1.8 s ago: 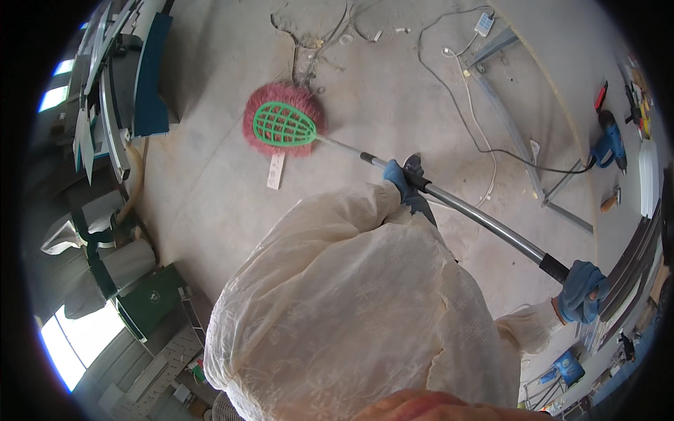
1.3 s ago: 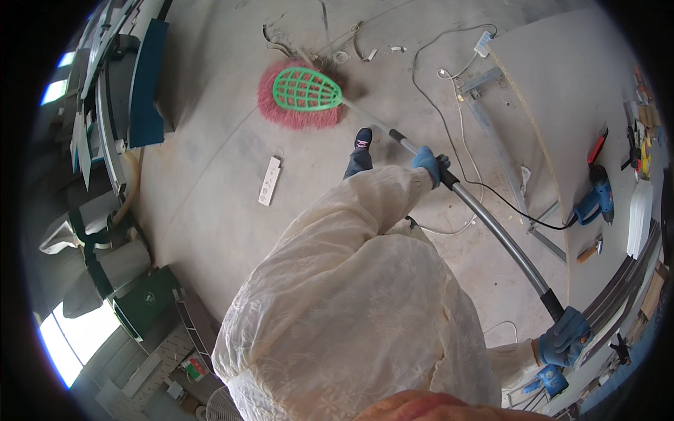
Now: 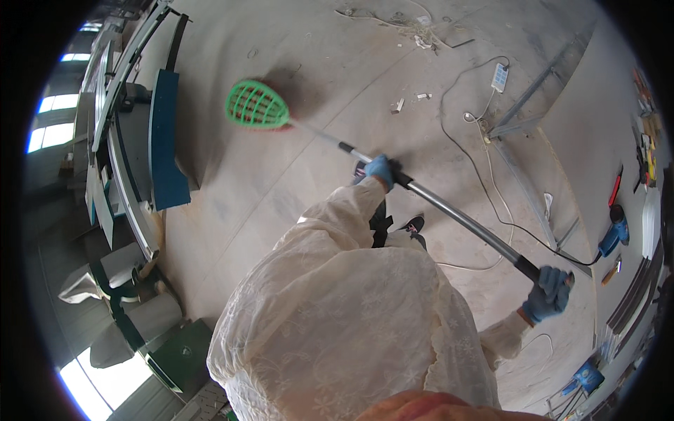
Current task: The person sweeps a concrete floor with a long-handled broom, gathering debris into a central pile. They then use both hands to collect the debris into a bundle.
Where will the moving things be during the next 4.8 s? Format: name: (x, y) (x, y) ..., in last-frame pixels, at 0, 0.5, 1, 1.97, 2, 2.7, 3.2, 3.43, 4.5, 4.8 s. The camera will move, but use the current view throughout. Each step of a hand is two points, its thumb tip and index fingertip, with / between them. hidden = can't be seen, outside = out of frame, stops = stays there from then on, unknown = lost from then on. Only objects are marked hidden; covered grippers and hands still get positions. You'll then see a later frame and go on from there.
long-handled broom with green head and red bristles: (347, 147) (316, 123) (367, 53) (275, 23) (277, 21) (228, 35) (179, 115) (176, 124) outside outside
tangle of scrap strips and debris: (421, 34) (421, 34) (421, 34) (421, 34) (421, 34) (421, 34) (421, 34) (421, 34) outside outside
left hand: (386, 155)/(385, 157) (368, 145)/(375, 149) (411, 88)/(410, 91) (307, 63)/(310, 66) (310, 63)/(312, 66) (273, 59)/(266, 59) (194, 150)/(191, 149) (196, 160)/(195, 159) outside/(335, 1) (315, 2)/(312, 5)
right hand: (567, 288)/(566, 284) (572, 205)/(570, 199) (529, 257)/(528, 250) (327, 13)/(331, 6) (320, 14)/(325, 7) (132, 211)/(129, 205) (58, 186)/(60, 183) (56, 157)/(57, 157) (154, 22)/(160, 17) (104, 73)/(107, 67)

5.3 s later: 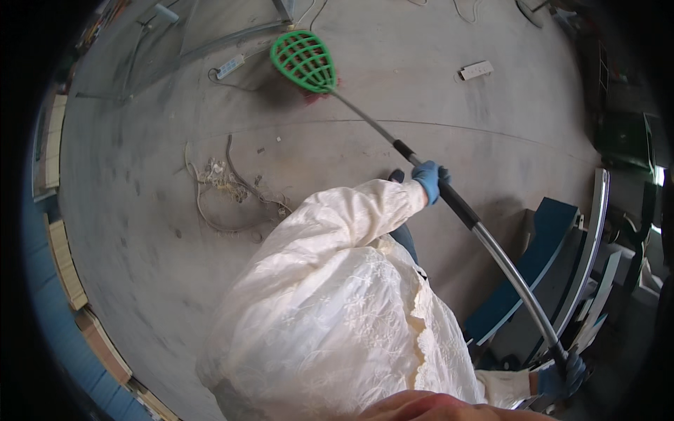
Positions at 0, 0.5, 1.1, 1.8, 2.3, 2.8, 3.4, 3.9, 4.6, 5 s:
long-handled broom with green head and red bristles: (402, 148) (438, 183) (302, 233) (183, 147) (101, 61) (87, 161) (119, 169) (155, 205) (120, 168) (120, 142)
white power strip with blue sockets and cords: (230, 66) (230, 66) (230, 66) (230, 66) (230, 66) (230, 66) (230, 66) (236, 66) (262, 71) (352, 63)
tangle of scrap strips and debris: (223, 179) (223, 179) (235, 219) (213, 184) (203, 179) stops
left hand: (435, 165)/(436, 166) (455, 193)/(453, 194) (312, 210)/(313, 210) (222, 151)/(226, 150) (144, 77)/(141, 79) (75, 167)/(76, 169) (91, 180)/(94, 185) (97, 232)/(101, 230) (96, 182)/(98, 182) (108, 144)/(110, 147)
right hand: (589, 368)/(576, 374) (559, 383)/(546, 389) (533, 280)/(529, 272) (297, 16)/(291, 13) unknown

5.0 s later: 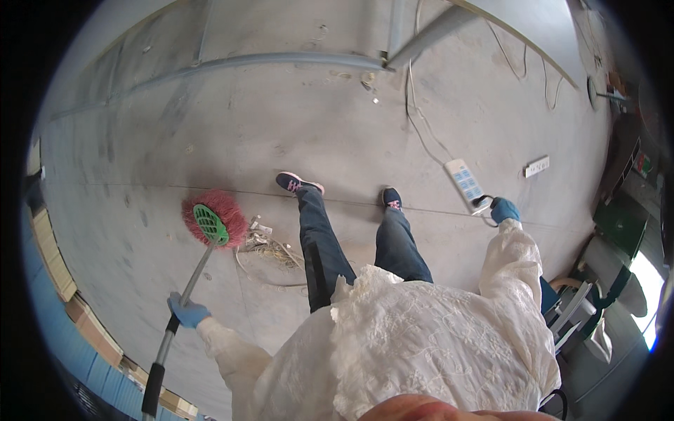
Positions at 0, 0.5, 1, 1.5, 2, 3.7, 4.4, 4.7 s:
long-handled broom with green head and red bristles: (189, 288) (236, 264) (244, 251) (218, 262) (336, 279) outside outside outside
white power strip with blue sockets and cords: (465, 185) (483, 172) (438, 169) (434, 186) stops
left hand: (173, 299)/(173, 296) (223, 267)/(215, 267) (235, 250)/(225, 250) (227, 253)/(221, 251) (334, 283)/(330, 281) (533, 374)/(534, 378) (484, 333)/(484, 336) (492, 336)/(495, 340)
right hand: (494, 209)/(494, 205) (493, 198)/(492, 196) (435, 199)/(435, 196) (472, 224)/(469, 199) outside unknown

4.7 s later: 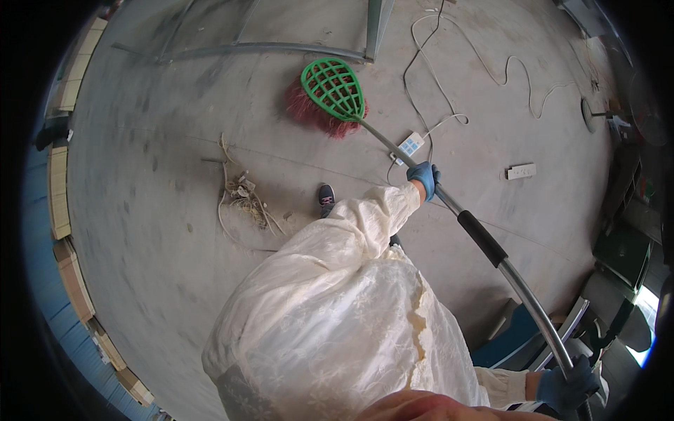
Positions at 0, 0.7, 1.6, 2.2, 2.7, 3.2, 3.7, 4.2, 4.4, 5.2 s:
long-handled broom with green head and red bristles: (411, 164) (363, 128) (343, 161) (294, 178) (367, 95) (368, 45) (327, 32) (351, 87) (371, 152) (354, 112)
left hand: (427, 165)/(430, 165) (395, 140)/(395, 142) (363, 177)/(364, 181) (313, 188)/(315, 190) (391, 111)/(394, 114) (391, 75)/(389, 76) (355, 59)/(355, 60) (381, 109)/(380, 111) (401, 173)/(403, 174) (374, 138)/(376, 141)
right hand: (586, 390)/(578, 383) (524, 263)/(512, 277) (441, 291)/(437, 287) (441, 257)/(443, 252) (516, 267)/(519, 260) (454, 183)/(459, 172) (446, 129)/(450, 118) (512, 243)/(511, 239) (524, 301)/(523, 298) (447, 259)/(446, 252)

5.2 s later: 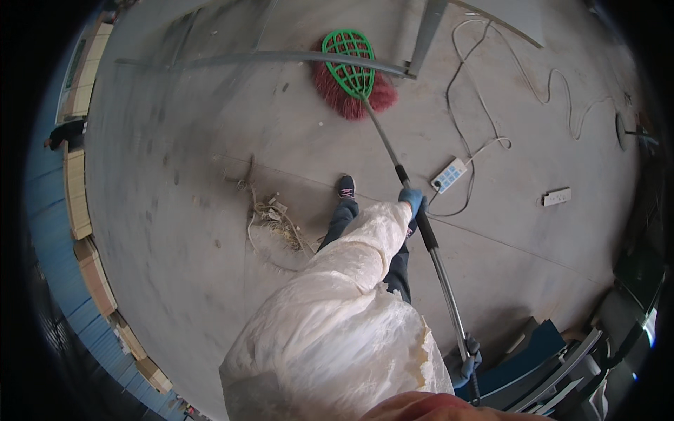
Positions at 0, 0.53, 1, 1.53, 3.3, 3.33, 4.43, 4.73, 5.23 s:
long-handled broom with green head and red bristles: (401, 174) (312, 121) (232, 164) (278, 196) (334, 276) (340, 279) (405, 277) (339, 219) (207, 166)
tangle of scrap strips and debris: (273, 216) (273, 216) (273, 216) (273, 216) (273, 216) (273, 216) (273, 216) (244, 277) (169, 181)
left hand: (418, 190)/(420, 193) (349, 134)/(349, 136) (265, 164)/(265, 164) (324, 183)/(325, 185) (366, 246)/(366, 247) (372, 248)/(372, 249) (424, 216)/(421, 212) (368, 163)/(367, 161) (239, 140)/(240, 140)
right hand: (475, 362)/(476, 354) (414, 286)/(417, 278) (330, 243)/(334, 238) (470, 314)/(475, 302) (536, 311)/(535, 302) (544, 309)/(543, 301) (647, 210)/(640, 193) unknown

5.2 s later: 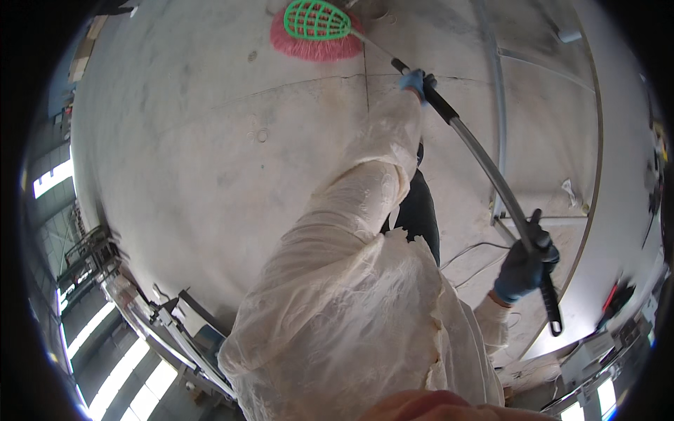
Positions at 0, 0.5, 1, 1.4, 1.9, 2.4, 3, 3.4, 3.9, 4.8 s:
long-handled broom with green head and red bristles: (400, 66) (372, 51) (291, 117) (268, 54) (220, 24) (187, 97) (152, 108) (135, 29) hidden hidden
tangle of scrap strips and debris: (363, 11) outside outside outside outside outside outside outside outside hidden
left hand: (419, 71)/(420, 72) (403, 70)/(403, 70) (331, 116)/(331, 115) (328, 71)/(328, 70) (274, 31)/(275, 33) (245, 84)/(238, 89) (193, 130)/(191, 129) (154, 66)/(152, 64) unknown
right hand: (543, 258)/(544, 255) (601, 185)/(601, 178) (471, 34)/(472, 26) outside (239, 118)/(238, 101) (198, 304)/(205, 304) (59, 250)/(62, 255) unknown

